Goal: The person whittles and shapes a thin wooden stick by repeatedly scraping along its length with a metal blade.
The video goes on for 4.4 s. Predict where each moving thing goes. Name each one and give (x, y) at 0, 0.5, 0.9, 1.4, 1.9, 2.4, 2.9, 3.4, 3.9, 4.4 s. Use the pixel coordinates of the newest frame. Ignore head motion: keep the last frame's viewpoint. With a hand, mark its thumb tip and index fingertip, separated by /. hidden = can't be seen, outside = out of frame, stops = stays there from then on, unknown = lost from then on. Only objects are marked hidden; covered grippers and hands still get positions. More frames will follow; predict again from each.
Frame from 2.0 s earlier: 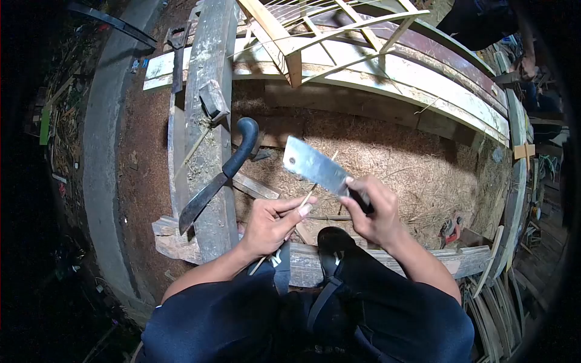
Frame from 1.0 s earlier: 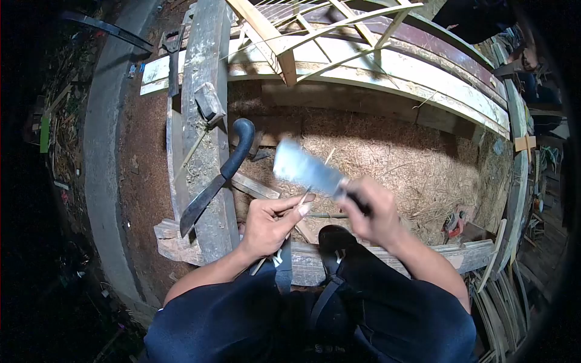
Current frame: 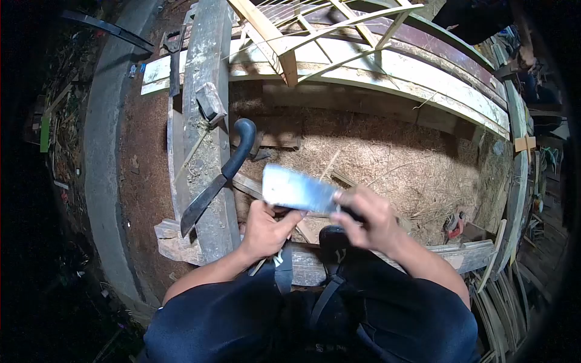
metal cleaver with a hole in the blade: (316, 196) (314, 207) (330, 172) (341, 159) (328, 174) (322, 187) (315, 205) (314, 210) (312, 213) (318, 196)
thin wooden stick: (296, 216) (298, 223) (301, 209) (301, 213) (302, 211) (301, 212) (298, 221) (297, 228) (297, 231) (303, 216)
left hand: (303, 208)/(305, 199) (302, 212)/(303, 202) (307, 210)/(307, 213) (308, 216)/(310, 214) (310, 218)/(312, 208) (303, 212)/(311, 204) (300, 212)/(310, 204) (304, 219)/(314, 214) (307, 223)/(313, 225) (307, 215)/(320, 218)
right hand: (336, 214)/(340, 198) (333, 226)/(337, 207) (341, 201)/(349, 184) (348, 188)/(358, 173) (343, 201)/(351, 186) (340, 209)/(345, 191) (336, 224)/(339, 209) (337, 228)/(339, 211) (333, 231)/(339, 212) (341, 211)/(348, 194)

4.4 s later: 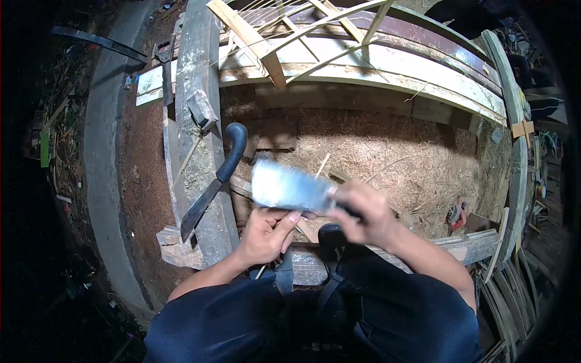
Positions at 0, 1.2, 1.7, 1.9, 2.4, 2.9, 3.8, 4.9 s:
metal cleaver with a hole in the blade: (307, 193) (352, 139) (371, 160) (368, 156) (376, 154) (379, 151) (407, 137) (294, 218)
thin wooden stick: (294, 214) (295, 208) (292, 209) (293, 210) (310, 212) (306, 204) (326, 191) (312, 182)
left hand: (297, 213)/(312, 215) (297, 211)/(311, 212) (295, 212)/(307, 202) (295, 214)/(306, 201) (307, 224)/(311, 206) (305, 213)/(312, 191) (295, 218)/(302, 212) (287, 213)/(296, 207)
right hand: (331, 208)/(337, 190) (364, 169)/(366, 160) (373, 170)/(357, 157) (368, 177)/(352, 163) (352, 174)/(346, 173) (355, 168)/(350, 171) (381, 150)/(376, 151) (320, 235)/(303, 218)

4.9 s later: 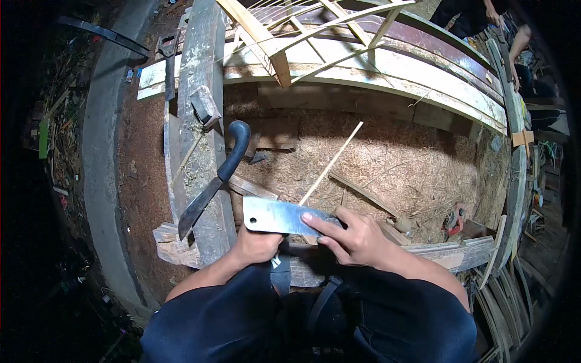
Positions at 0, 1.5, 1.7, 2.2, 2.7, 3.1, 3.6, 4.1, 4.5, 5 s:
metal cleaver with a hole in the blade: (298, 220) (340, 127) (343, 131) (334, 117) (290, 209) (288, 188) (301, 154) (299, 155) (281, 190) (304, 142)
thin wooden stick: (317, 184) (298, 172) (295, 174) (292, 186) (306, 170) (295, 158) (297, 172) (291, 174) (298, 164) (296, 165)
left hand: (290, 215)/(299, 209) (274, 209)/(289, 196) (277, 210)/(291, 196) (285, 209)/(294, 195) (283, 213)/(293, 202) (279, 199)/(287, 194) (288, 201)/(294, 188) (286, 196)/(293, 189) (284, 197)/(289, 186) (282, 199)/(285, 185)
right hand: (323, 237)/(307, 220) (382, 165)/(359, 112) (377, 156)/(363, 116) (350, 169)/(342, 127) (327, 225)/(304, 197) (322, 218)/(297, 189) (325, 198)/(310, 164) (328, 192)/(311, 158) (319, 210)/(302, 176) (336, 183)/(318, 150)

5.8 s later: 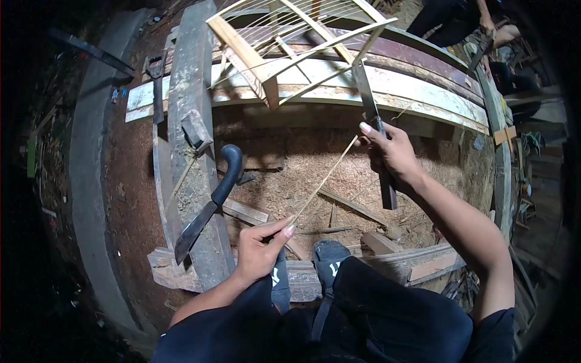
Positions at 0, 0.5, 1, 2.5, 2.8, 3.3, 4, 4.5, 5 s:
metal cleaver with a hole in the blade: (372, 118) (370, 122) (366, 124) (321, 172) (315, 173) (316, 163) (295, 210) (293, 212) (294, 206)
thin wooden stick: (318, 190) (321, 191) (317, 204) (287, 220) (288, 220) (287, 222) (281, 222) (282, 227) (284, 222)
left hand: (291, 230)/(290, 217) (292, 231)/(291, 217) (304, 232)/(311, 214) (289, 229)/(299, 227) (289, 230)/(301, 219) (286, 227)/(299, 213) (281, 227)/(290, 216) (283, 228)/(295, 220) (285, 232)/(294, 214)
right hand: (363, 128)/(363, 135) (365, 135)/(358, 129) (354, 143)/(353, 128) (339, 221)/(326, 190) (339, 212)/(325, 183) (334, 215)/(322, 181) (331, 225)/(314, 198) (330, 225)/(315, 194) (329, 222)/(312, 194)

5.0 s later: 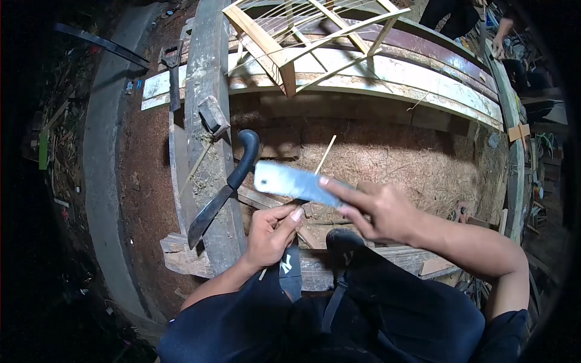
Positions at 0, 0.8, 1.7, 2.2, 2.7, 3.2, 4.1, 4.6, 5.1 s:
metal cleaver with a hole in the blade: (310, 187) (339, 122) (315, 176) (314, 181) (329, 150) (318, 148) (318, 163) (386, 110) (374, 112)
thin wooden stick: (300, 204) (294, 194) (308, 200) (307, 202) (310, 204) (306, 201) (305, 204) (311, 208) (315, 210)
left hand: (300, 213)/(310, 197) (296, 207)/(306, 189) (305, 209)/(315, 195) (306, 215)/(316, 214) (309, 214)/(319, 206) (304, 209)/(318, 206) (300, 212)/(313, 215) (304, 214)/(318, 225) (311, 219)/(322, 220)
right hand: (345, 204)/(329, 175) (357, 154)/(355, 128) (338, 200)/(348, 180) (336, 203)/(361, 201) (341, 191)/(363, 189) (337, 178)/(358, 178) (343, 184)/(366, 182) (368, 129)/(370, 146) (357, 149)/(355, 161)

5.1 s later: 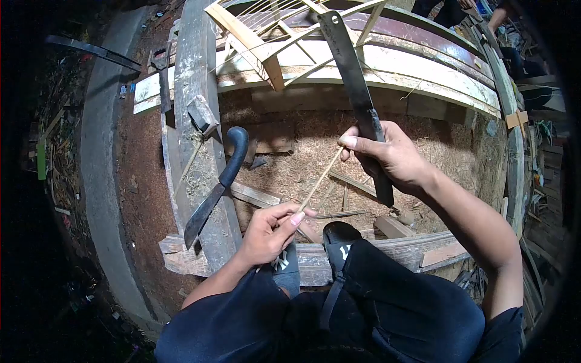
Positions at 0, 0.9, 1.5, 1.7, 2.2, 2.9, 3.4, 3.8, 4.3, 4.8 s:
metal cleaver with a hole in the blade: (360, 102) (315, 138) (305, 144) (285, 204) (287, 190) (304, 164) (301, 165) (288, 191) (290, 188) (286, 200)
thin wooden stick: (303, 205) (288, 215) (283, 215) (280, 221) (282, 213) (283, 210) (282, 210) (281, 209) (281, 205) (279, 218)
left hand: (300, 215)/(313, 215) (295, 207)/(304, 183) (292, 202)/(300, 181) (286, 206)/(299, 194) (287, 212)/(295, 188) (289, 210)/(295, 196) (286, 210)/(291, 192) (288, 209)/(289, 188) (286, 201)/(286, 199) (288, 206)/(294, 200)
right hand: (344, 141)/(343, 153) (339, 181)/(330, 141) (324, 178)/(319, 144) (315, 217)/(301, 187) (317, 211)/(306, 180) (321, 195)/(315, 163) (316, 204)/(307, 172) (321, 204)/(305, 175) (315, 209)/(302, 178) (317, 209)/(307, 177)

